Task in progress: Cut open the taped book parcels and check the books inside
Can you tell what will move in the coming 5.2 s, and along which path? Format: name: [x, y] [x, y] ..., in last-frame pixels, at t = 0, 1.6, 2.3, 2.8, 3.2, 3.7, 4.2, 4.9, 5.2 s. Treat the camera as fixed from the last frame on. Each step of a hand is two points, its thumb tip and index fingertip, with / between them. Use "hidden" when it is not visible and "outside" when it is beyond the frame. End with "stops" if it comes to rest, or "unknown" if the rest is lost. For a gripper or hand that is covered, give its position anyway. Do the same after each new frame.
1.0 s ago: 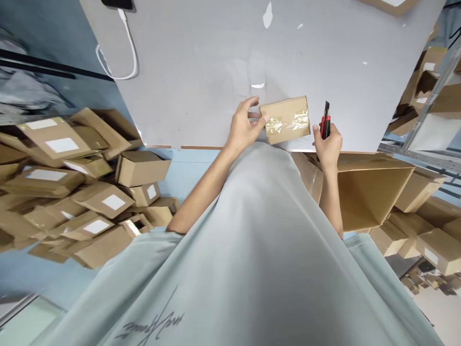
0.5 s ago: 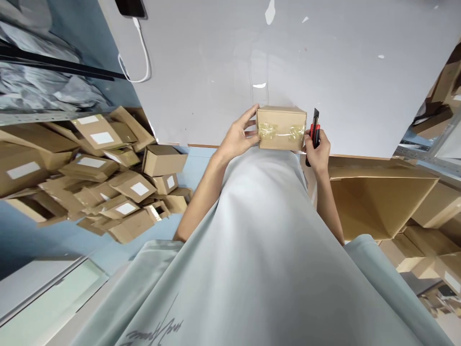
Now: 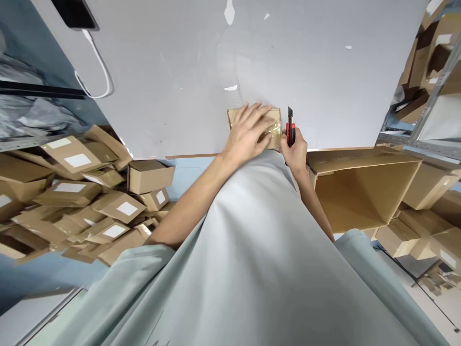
small taped cardboard parcel: [255, 127] [222, 140] [193, 129] [161, 137] [190, 131] [179, 127] [159, 128] hidden hidden
red and black utility knife: [290, 129] [271, 145] [292, 122] [251, 145] stops
small colorful book with blue back: hidden hidden hidden hidden hidden hidden hidden [202, 123] [152, 100]
white foam wrapping sheet: hidden hidden [249, 133] [222, 134] [242, 115] [239, 116] [233, 109] [245, 113] [252, 120]
left hand: [273, 136]/[276, 120] [276, 136]/[283, 124] [204, 135]/[206, 111] [176, 129]/[176, 123] [219, 139]/[202, 99] [221, 138]/[203, 89] [219, 137]/[202, 94] [181, 132]/[193, 128] [107, 118]/[128, 110]
right hand: [282, 132]/[282, 131] [285, 146]/[283, 147] [298, 129]/[306, 120] [239, 130]/[243, 129] [259, 127]/[263, 112] [253, 121]/[253, 121] [245, 123]/[248, 121] [248, 131]/[262, 115] [280, 113]/[268, 100]

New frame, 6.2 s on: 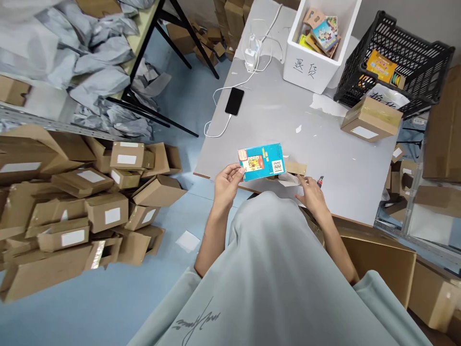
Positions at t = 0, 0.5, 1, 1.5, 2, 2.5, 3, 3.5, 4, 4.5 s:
small colorful book with blue back: [261, 161] [275, 161] [297, 164] [300, 166] [300, 157] [301, 170] [292, 159] [295, 170] [296, 172] [294, 168]
left hand: [246, 167]/[243, 165] [256, 164]/[254, 161] [287, 160]/[282, 153] [292, 167]/[286, 166] [290, 171]/[290, 167] [290, 170]/[285, 162] [287, 166]/[285, 166] [287, 170]/[283, 162] [284, 167]/[286, 166] [280, 167]/[278, 158]
right hand: [294, 191]/[295, 177] [287, 177]/[285, 180] [299, 177]/[295, 170] [304, 173]/[302, 170] [292, 174]/[296, 163] [310, 168]/[307, 166] [298, 172]/[299, 165] [308, 171]/[303, 168] [307, 175]/[304, 172] [305, 174]/[307, 165]

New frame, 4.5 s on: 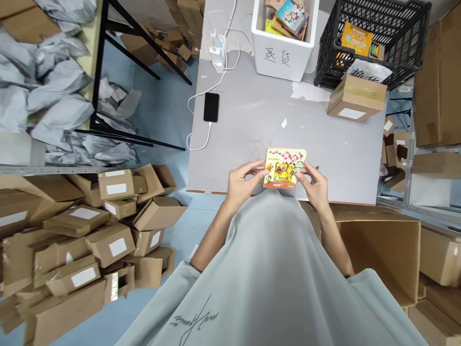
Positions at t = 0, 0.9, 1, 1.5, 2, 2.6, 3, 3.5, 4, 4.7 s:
small taped cardboard parcel: [268, 164] [268, 164] [268, 164] [268, 164] [268, 164] [268, 164] [268, 164] [276, 173] [249, 184] [22, 311]
small colorful book with blue back: [284, 168] [281, 163] [283, 161] [279, 162] [290, 172] [281, 177] [286, 27] stops
white foam wrapping sheet: hidden hidden hidden hidden hidden hidden [280, 177] [278, 177] [247, 193] outside
left hand: [269, 171]/[266, 161] [266, 164]/[267, 168] [264, 163]/[267, 165] [269, 168]/[257, 171] [281, 176]/[278, 170] [281, 164]/[277, 170] outside [257, 165]/[256, 173] [234, 193]/[232, 184] [61, 317]/[58, 310]
right hand: [296, 172]/[297, 162] [292, 165]/[289, 171] [295, 165]/[289, 169] [287, 167]/[287, 159] [290, 164]/[284, 164] [289, 169]/[288, 165] [343, 15]/[338, 16] [299, 173]/[294, 174] [268, 187]/[268, 178] [47, 292]/[70, 256]

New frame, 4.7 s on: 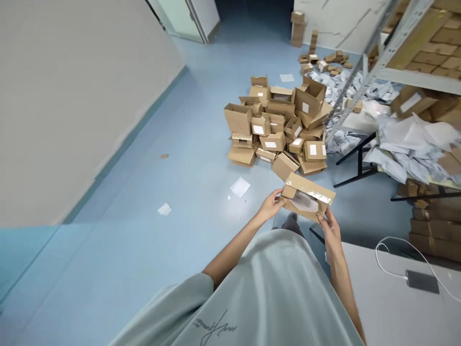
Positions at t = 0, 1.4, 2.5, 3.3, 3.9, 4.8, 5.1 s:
small taped cardboard parcel: [307, 197] [254, 68] hidden hidden hidden hidden hidden
right hand: [319, 214]/[323, 204] [269, 75]/[273, 83] [333, 306]/[329, 289] outside outside outside outside

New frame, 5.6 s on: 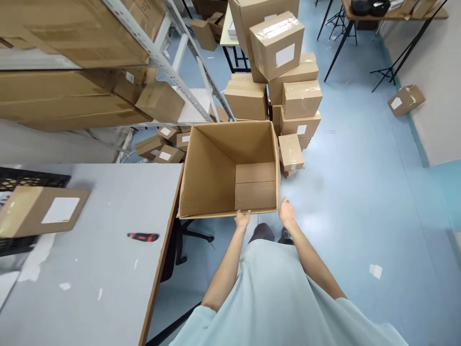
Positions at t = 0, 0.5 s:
large open cardboard carton: [230, 169] [223, 176]
right hand: [279, 206]/[280, 203] [284, 192]/[286, 191]

